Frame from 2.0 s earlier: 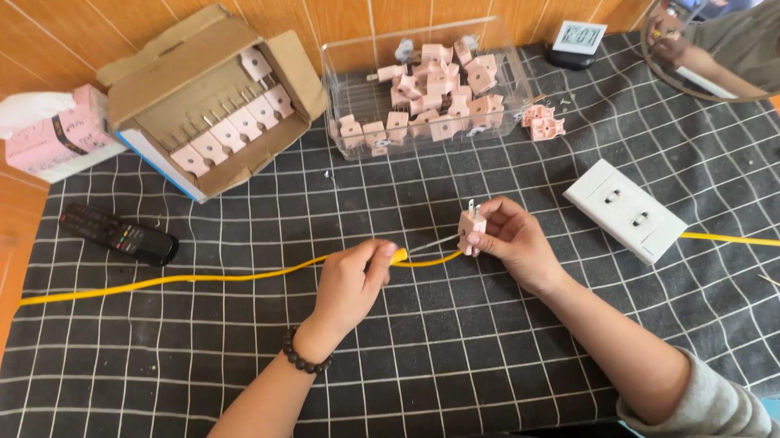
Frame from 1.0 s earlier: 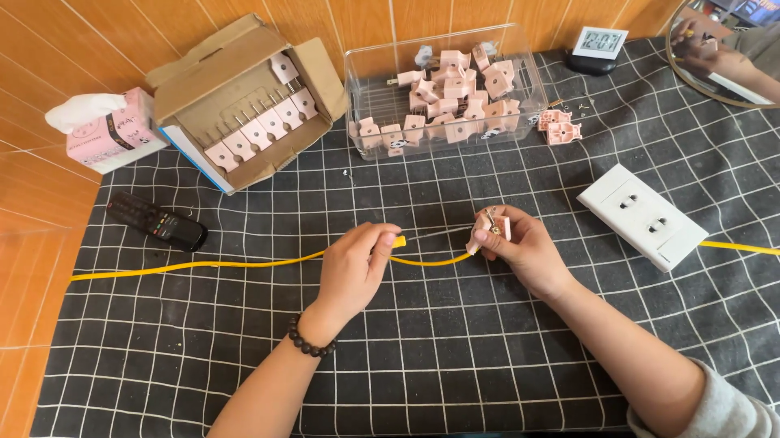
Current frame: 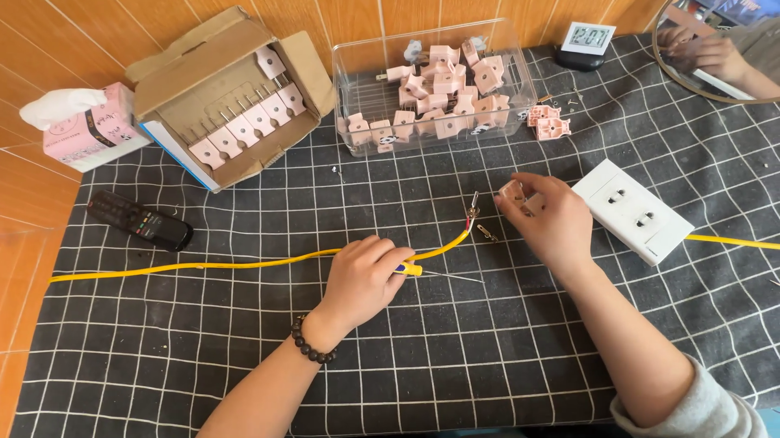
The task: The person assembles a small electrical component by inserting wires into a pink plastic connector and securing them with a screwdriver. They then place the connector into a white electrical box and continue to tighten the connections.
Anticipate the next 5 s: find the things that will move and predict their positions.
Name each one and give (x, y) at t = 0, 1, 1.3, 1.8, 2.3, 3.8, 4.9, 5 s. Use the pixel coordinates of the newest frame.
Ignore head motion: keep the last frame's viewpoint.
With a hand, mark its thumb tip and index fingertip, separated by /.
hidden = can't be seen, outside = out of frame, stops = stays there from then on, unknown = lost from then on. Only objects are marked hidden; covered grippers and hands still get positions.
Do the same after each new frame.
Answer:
yellow and blue screwdriver: (417, 270) (389, 251) (401, 244) (400, 244) (401, 250) (408, 276) (412, 306) (412, 307)
yellow cable with stripped end: (268, 263) (267, 259) (267, 260) (264, 263) (267, 263) (263, 264) (261, 248) (261, 248)
metal plug prong: (473, 204) (478, 222) (479, 223) (474, 225) (471, 226) (474, 218) (433, 273) (434, 274)
left hand: (402, 268)/(411, 257) (397, 260)/(395, 234) (396, 249)/(401, 236) (391, 248)/(402, 239) (390, 244)/(400, 242) (407, 267)/(410, 259) (413, 279)/(427, 272) (415, 280)/(428, 274)
right hand: (501, 197)/(516, 178) (486, 212)/(475, 207) (485, 215)/(473, 211) (477, 223)/(469, 220) (469, 226)/(466, 221) (479, 211)/(474, 208) (480, 228)/(487, 198) (495, 229)/(506, 198)

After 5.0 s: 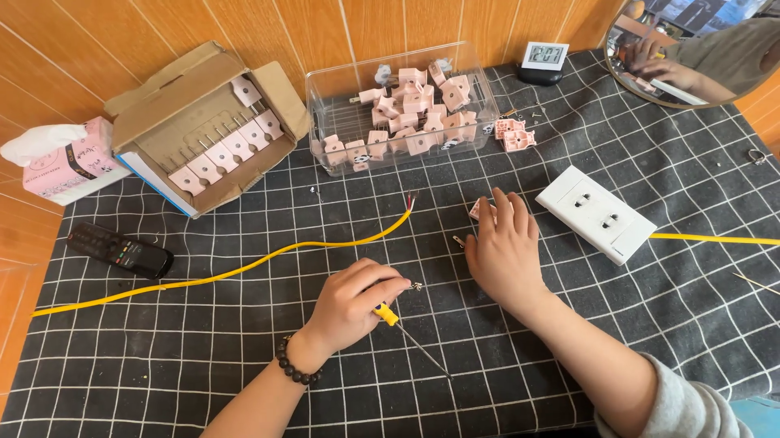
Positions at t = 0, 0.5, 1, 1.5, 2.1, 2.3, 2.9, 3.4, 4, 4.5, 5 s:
yellow and blue screwdriver: (394, 320) (394, 318) (392, 318) (388, 325) (387, 330) (391, 323) (398, 277) (388, 266) stops
pink plug base half: (513, 219) (483, 226) (471, 225) (433, 275) (427, 287) (423, 287) (450, 237) (460, 232) (456, 235) stops
pink plug cover half: (479, 211) (464, 220) (437, 235) stops
metal plug prong: (414, 286) (415, 287) (413, 285) (412, 284) (414, 283) (420, 269) (440, 227) (445, 220) (443, 225) stops
left hand: (396, 293)/(407, 286) (396, 294)/(405, 287) (399, 292)/(405, 284) (402, 290)/(408, 281) (400, 289)/(407, 282) (400, 283)/(406, 274) (392, 290)/(397, 262) (373, 275)/(386, 263) (380, 275)/(385, 253) (383, 279)/(393, 270) (381, 276)/(394, 264)
right hand: (471, 238)/(480, 207) (469, 241)/(484, 208) (464, 235)/(467, 202) (415, 286)/(405, 274) (406, 297)/(406, 302) (411, 285)/(407, 300) (441, 235)/(440, 246) (450, 236)/(442, 249) (448, 241)/(448, 226) stops

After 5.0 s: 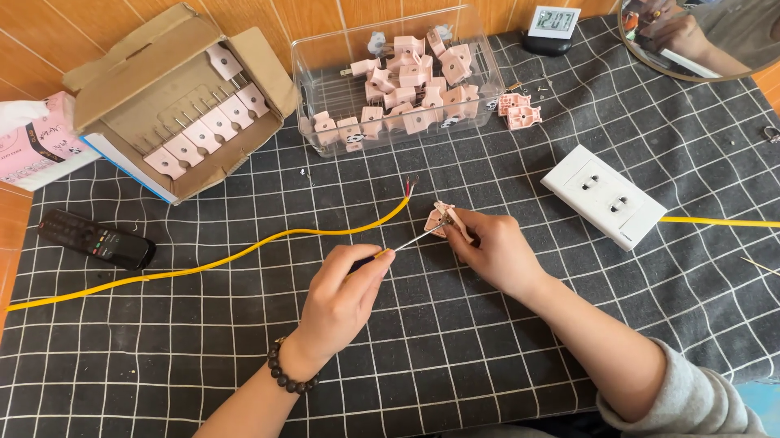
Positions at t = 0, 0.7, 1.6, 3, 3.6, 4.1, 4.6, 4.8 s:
yellow and blue screwdriver: (388, 253) (391, 253) (393, 278) (390, 277) (377, 273) (388, 261) stops
pink plug base half: (455, 221) (465, 215) (437, 248) (422, 281) (431, 266) (459, 217) stops
metal plug prong: (442, 211) (453, 207) (426, 230) (407, 266) (416, 250) (453, 201) (449, 204) (447, 204)
metal plug prong: (463, 236) (463, 236) hidden (405, 277) (412, 257) (445, 202) stops
left hand: (378, 266)/(392, 254) (383, 263)/(395, 254) (406, 277)/(412, 271) (389, 276)/(400, 269) (385, 280)/(383, 257) (387, 275)/(384, 255) (384, 270)/(390, 269) (386, 270)/(391, 257)
right hand: (446, 227)/(445, 212) (461, 209)/(460, 233) (439, 239)/(425, 264) (415, 286)/(414, 299) (424, 272)/(422, 286) (453, 224)/(446, 226) (451, 226)/(451, 217) (451, 225)/(450, 217)

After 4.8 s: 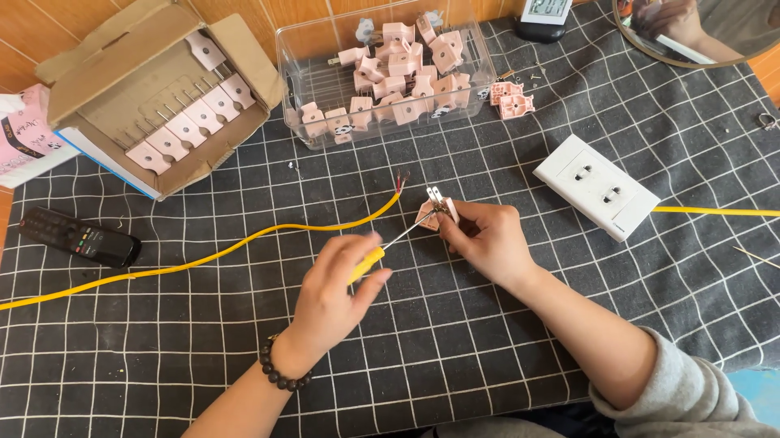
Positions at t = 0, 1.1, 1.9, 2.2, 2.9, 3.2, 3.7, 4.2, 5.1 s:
yellow and blue screwdriver: (377, 253) hidden (370, 236) stops
pink plug base half: (450, 212) (429, 228) (418, 249) (415, 252) (415, 255) (416, 259) (422, 236) (412, 257) (399, 289)
pink plug cover half: (428, 215) (410, 238) (401, 273) (400, 280) (389, 251) (391, 258) (393, 258) (403, 266) (393, 287)
metal plug prong: (438, 196) (416, 215) (403, 236) (401, 239) (412, 229) (417, 225) (425, 217) hidden hidden
metal plug prong: (431, 197) (409, 219) (398, 243) (395, 245) (403, 233) (407, 228) (413, 219) hidden hidden
left hand: (375, 263)/(380, 250) (389, 270)/(401, 251) (402, 284)/(407, 270) (403, 284)/(401, 277) (388, 263)/(382, 233) (402, 275)/(388, 232) (402, 276)/(385, 241) (407, 284)/(407, 255) (357, 253)/(369, 230)
right hand: (442, 217)/(441, 209) (427, 229)/(428, 235) (415, 254)/(415, 265) (410, 257)/(411, 270) (408, 259)/(411, 276) (405, 261)/(412, 278) (415, 239)/(403, 225) (419, 241)/(391, 238) (396, 297)/(386, 280)

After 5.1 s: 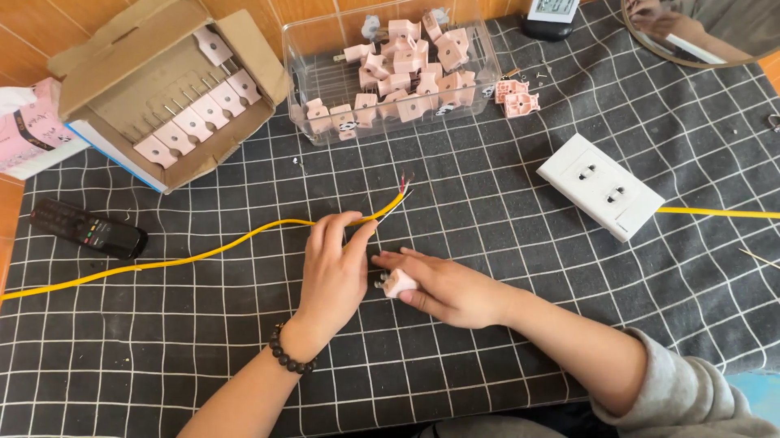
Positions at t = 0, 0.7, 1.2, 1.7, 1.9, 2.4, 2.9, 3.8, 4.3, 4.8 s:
yellow and blue screwdriver: (374, 223) (374, 223) (374, 223) (374, 223) (374, 223) (374, 223) (374, 223) (374, 223) (378, 234) (367, 249)
pink plug base half: (401, 285) (438, 216) (407, 254) (409, 254) (405, 254) (384, 245) (403, 263) (402, 258) (445, 204) (453, 193)
pink plug cover half: (395, 282) (435, 219) (401, 258) (402, 256) (399, 257) (379, 250) (398, 267) (399, 264) (442, 209) (451, 198)
left hand: (360, 249)/(373, 227) (397, 279)/(407, 273) (398, 267)/(395, 258) (395, 265)/(402, 260) (400, 267)/(389, 252) (384, 257)/(371, 223) (401, 278)/(396, 247) (396, 269)/(391, 242) (358, 254)/(369, 235) (371, 260)/(370, 236)
right hand: (398, 293)/(389, 276) (424, 231)/(427, 217) (399, 280)/(391, 252) (398, 279)/(392, 248) (401, 280)/(395, 242) (420, 265)/(412, 245) (415, 257)/(413, 256) (403, 286)/(398, 259) (436, 226)/(440, 210) (448, 210)/(451, 197)

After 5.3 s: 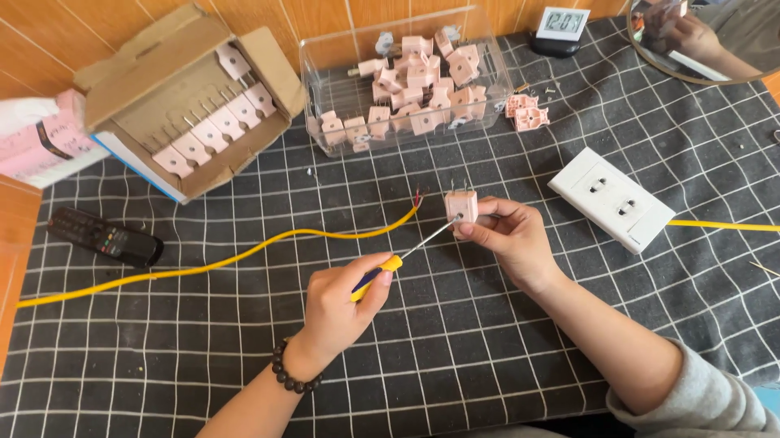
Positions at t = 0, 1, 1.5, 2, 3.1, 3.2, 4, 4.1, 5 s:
yellow and blue screwdriver: (394, 263) (392, 258) (384, 250) (382, 249) (377, 250) (383, 255) (383, 252) (387, 246) (382, 255)
pink plug cover half: (459, 212) (447, 216) stops
left hand: (388, 273)/(391, 257) (394, 266)/(396, 249) (381, 258)/(384, 231) (389, 263)/(397, 248) (377, 252)/(383, 239) (375, 252)/(381, 233) (376, 253)/(383, 234) (381, 257)/(394, 247) (380, 260)/(383, 243)

